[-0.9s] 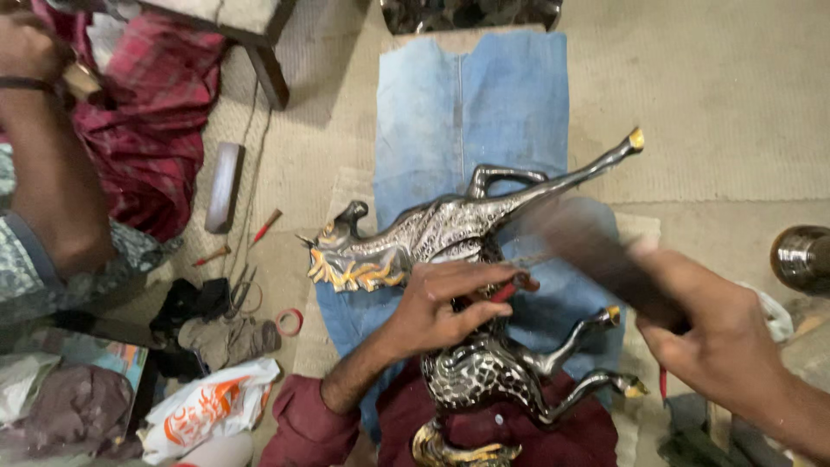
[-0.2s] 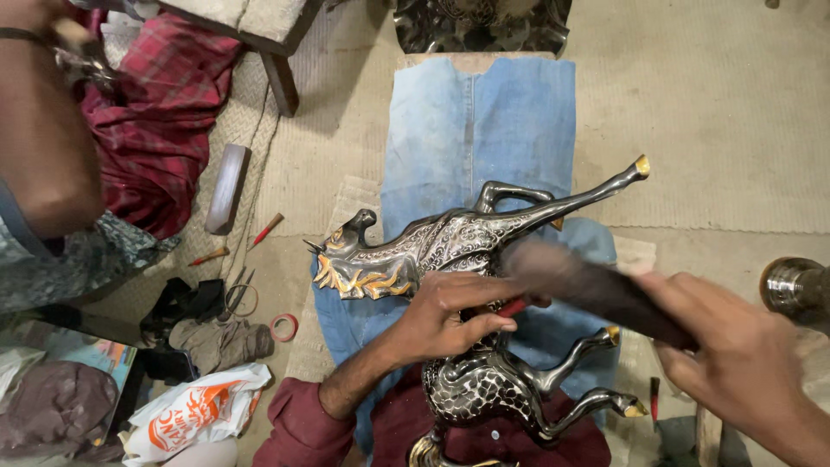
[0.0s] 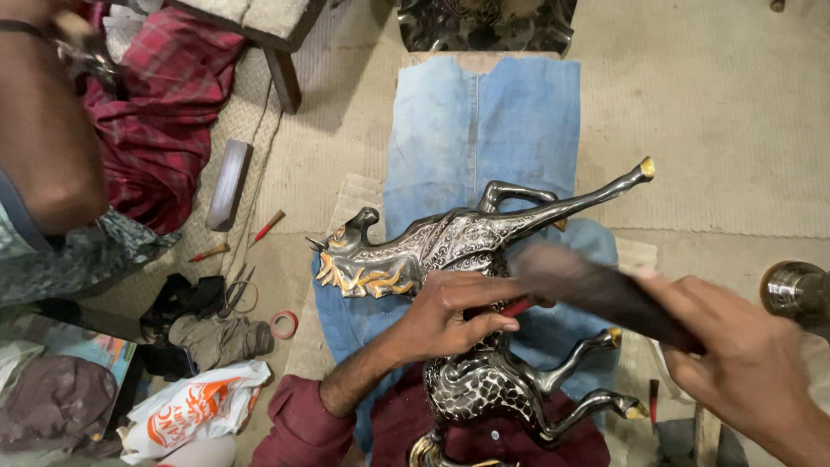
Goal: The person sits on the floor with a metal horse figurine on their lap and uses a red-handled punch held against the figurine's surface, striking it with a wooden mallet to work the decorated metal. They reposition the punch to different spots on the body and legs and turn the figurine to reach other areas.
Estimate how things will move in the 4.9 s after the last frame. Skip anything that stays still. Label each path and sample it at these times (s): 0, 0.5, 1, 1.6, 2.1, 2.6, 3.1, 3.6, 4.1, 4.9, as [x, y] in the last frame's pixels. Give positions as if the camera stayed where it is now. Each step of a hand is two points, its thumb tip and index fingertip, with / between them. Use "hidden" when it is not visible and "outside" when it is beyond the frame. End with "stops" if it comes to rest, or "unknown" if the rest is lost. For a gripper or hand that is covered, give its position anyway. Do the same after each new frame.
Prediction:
dark wooden mallet: [610, 296] [601, 301] [763, 216] [598, 275] [752, 319] [755, 374] [793, 450] [622, 336] [681, 329] [672, 329]
red-handled punch: [516, 307] [515, 309] [497, 291] [504, 292] [492, 282] [529, 316] [536, 334] [532, 333] [537, 335] [539, 334]
left hand: [514, 331]/[529, 290] [515, 326]/[523, 286] [508, 308]/[500, 263] [511, 311]/[504, 266] [499, 304]/[507, 257] [520, 341]/[551, 302] [518, 351]/[558, 320] [524, 355]/[561, 323] [522, 357]/[560, 325] [520, 355]/[564, 330]
right hand: [671, 343]/[652, 276] [679, 346]/[638, 279] [678, 300]/[702, 270] [697, 321]/[632, 246] [669, 350]/[714, 331] [662, 394]/[693, 398] [741, 409]/[771, 418] [664, 379]/[682, 334] [659, 378]/[683, 326] [671, 379]/[679, 324]

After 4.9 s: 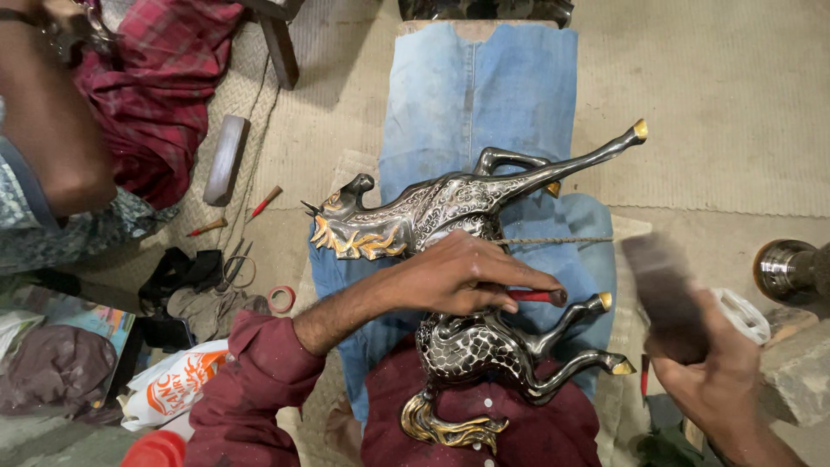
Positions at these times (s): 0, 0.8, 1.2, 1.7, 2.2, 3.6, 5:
dark wooden mallet: [665, 296] [671, 278] [690, 275] [678, 268] [641, 261] [679, 383] [648, 363]
red-handled punch: [532, 296] [406, 206] [487, 254] [512, 274] [515, 277] [530, 317] [530, 319]
left hand: [513, 317]/[557, 290] [404, 233]/[404, 164] [491, 276]/[500, 228] [508, 294]/[525, 255] [508, 302]/[524, 264] [509, 330]/[561, 312] [504, 331]/[559, 312]
right hand: [663, 346]/[672, 290] [661, 325]/[703, 275] [646, 327]/[707, 269] [651, 319]/[722, 269] [650, 324]/[653, 259] [622, 398]/[688, 402] [613, 395]/[674, 361]

